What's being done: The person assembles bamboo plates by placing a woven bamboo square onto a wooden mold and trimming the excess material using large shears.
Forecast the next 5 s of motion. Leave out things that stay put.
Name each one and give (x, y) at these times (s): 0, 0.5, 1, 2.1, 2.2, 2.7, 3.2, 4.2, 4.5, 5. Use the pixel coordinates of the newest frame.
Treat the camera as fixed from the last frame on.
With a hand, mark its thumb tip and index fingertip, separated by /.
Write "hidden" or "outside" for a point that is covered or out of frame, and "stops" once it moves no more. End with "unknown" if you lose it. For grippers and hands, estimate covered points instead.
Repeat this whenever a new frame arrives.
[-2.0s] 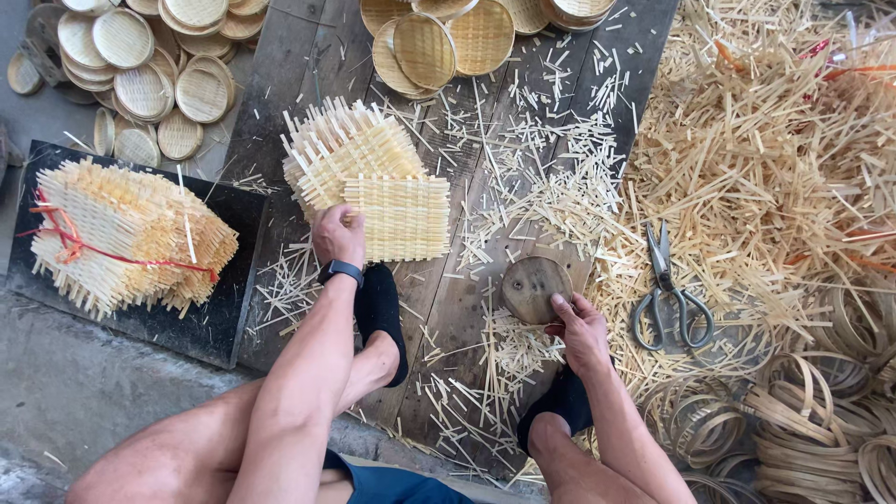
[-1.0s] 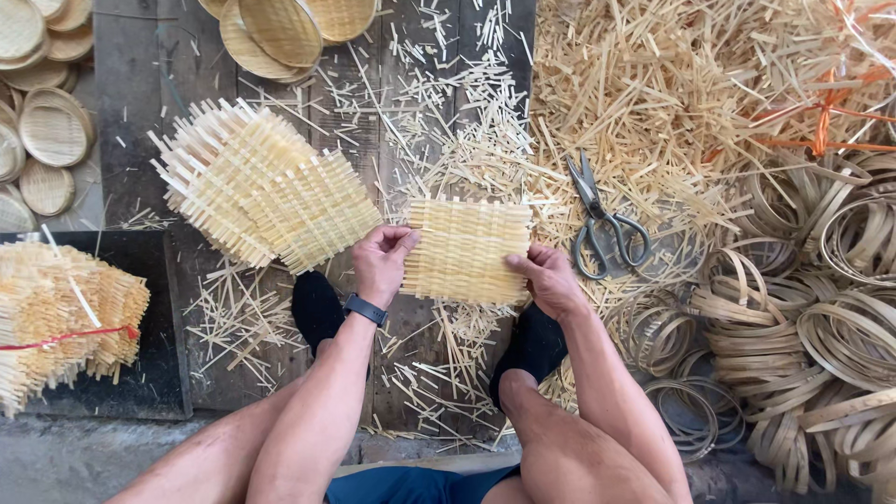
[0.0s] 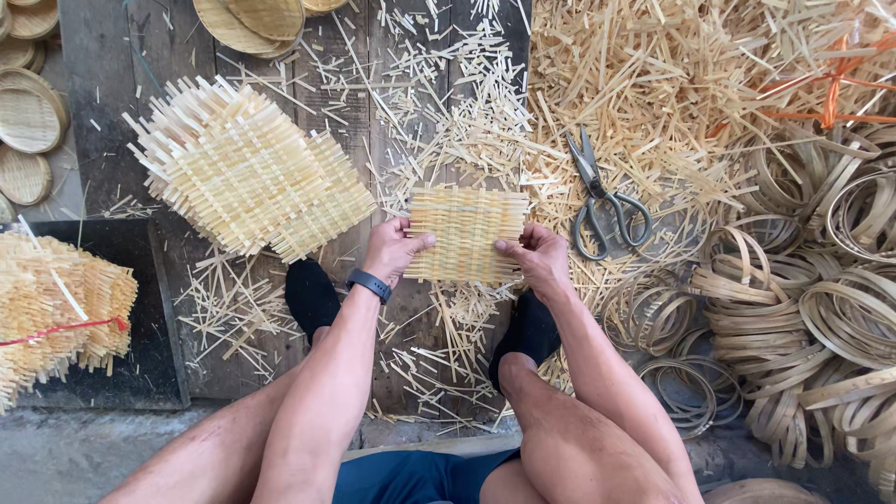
woven bamboo square: (466, 235) (459, 237) (456, 234) (466, 271) stops
thin bamboo ring: hidden hidden hidden (633, 314) (605, 353) (553, 412) (514, 289) (479, 252) (474, 231) (479, 224)
left hand: (431, 239)/(426, 225) (431, 244)/(422, 229) (432, 242)/(419, 224) (598, 326)/(618, 300) (606, 316)/(623, 294) (500, 244)/(503, 340) (445, 216)/(481, 223) (461, 222)/(447, 241) (424, 196)/(434, 203) (445, 219)/(439, 211)
right hand: (499, 244)/(505, 236) (494, 243)/(508, 238) (497, 241)/(506, 234) (666, 324)/(650, 308) (658, 328)/(648, 300) (534, 365)/(524, 350) (573, 259)/(544, 258) (513, 220)/(541, 250) (514, 229)/(523, 221) (519, 223)/(526, 216)

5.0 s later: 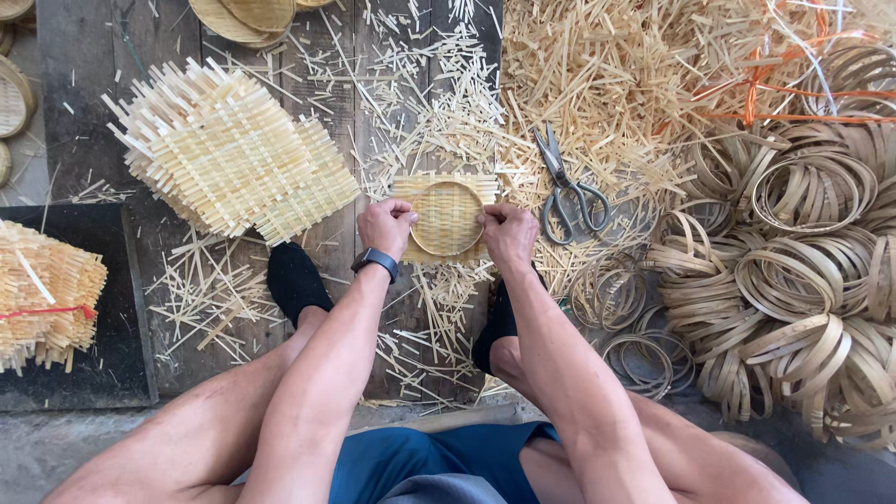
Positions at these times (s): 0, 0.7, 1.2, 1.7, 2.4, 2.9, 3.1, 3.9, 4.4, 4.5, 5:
woven bamboo square: (445, 216) (445, 216) (455, 215) (457, 192) (451, 199) (435, 203) (453, 220) hidden hidden hidden hidden
large metal shears: (564, 188) (564, 188) (564, 188) (564, 188) (564, 188) (564, 188) (564, 188) (559, 197) (553, 219) (544, 224) (522, 217)
left hand: (414, 215)/(409, 208) (417, 215)/(409, 209) (452, 189)/(454, 184) (456, 178)/(452, 174) (447, 182)/(448, 182) (417, 201)/(416, 195) (429, 207)/(423, 187) (461, 244)/(479, 207) (458, 221)/(458, 185) (465, 221)/(452, 190) (466, 220)/(452, 193)
right hand: (483, 215)/(488, 209) (486, 219)/(487, 213) (484, 221)/(487, 213) (451, 234)/(448, 251) (490, 189)/(488, 194) (441, 185)/(451, 179) (496, 173)/(505, 169) (566, 237)/(584, 217) (535, 260)/(550, 253) (520, 251)/(533, 253) (501, 239)/(508, 253)

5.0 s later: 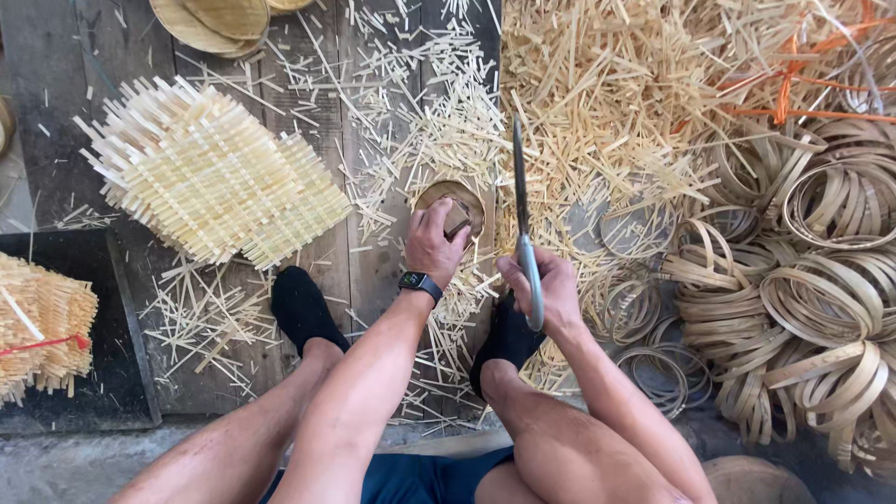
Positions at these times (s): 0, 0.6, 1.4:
large metal shears: (524, 238) (540, 270) (525, 229)
right hand: (499, 263)/(508, 276) (530, 289)/(557, 293) (534, 249)/(561, 230)

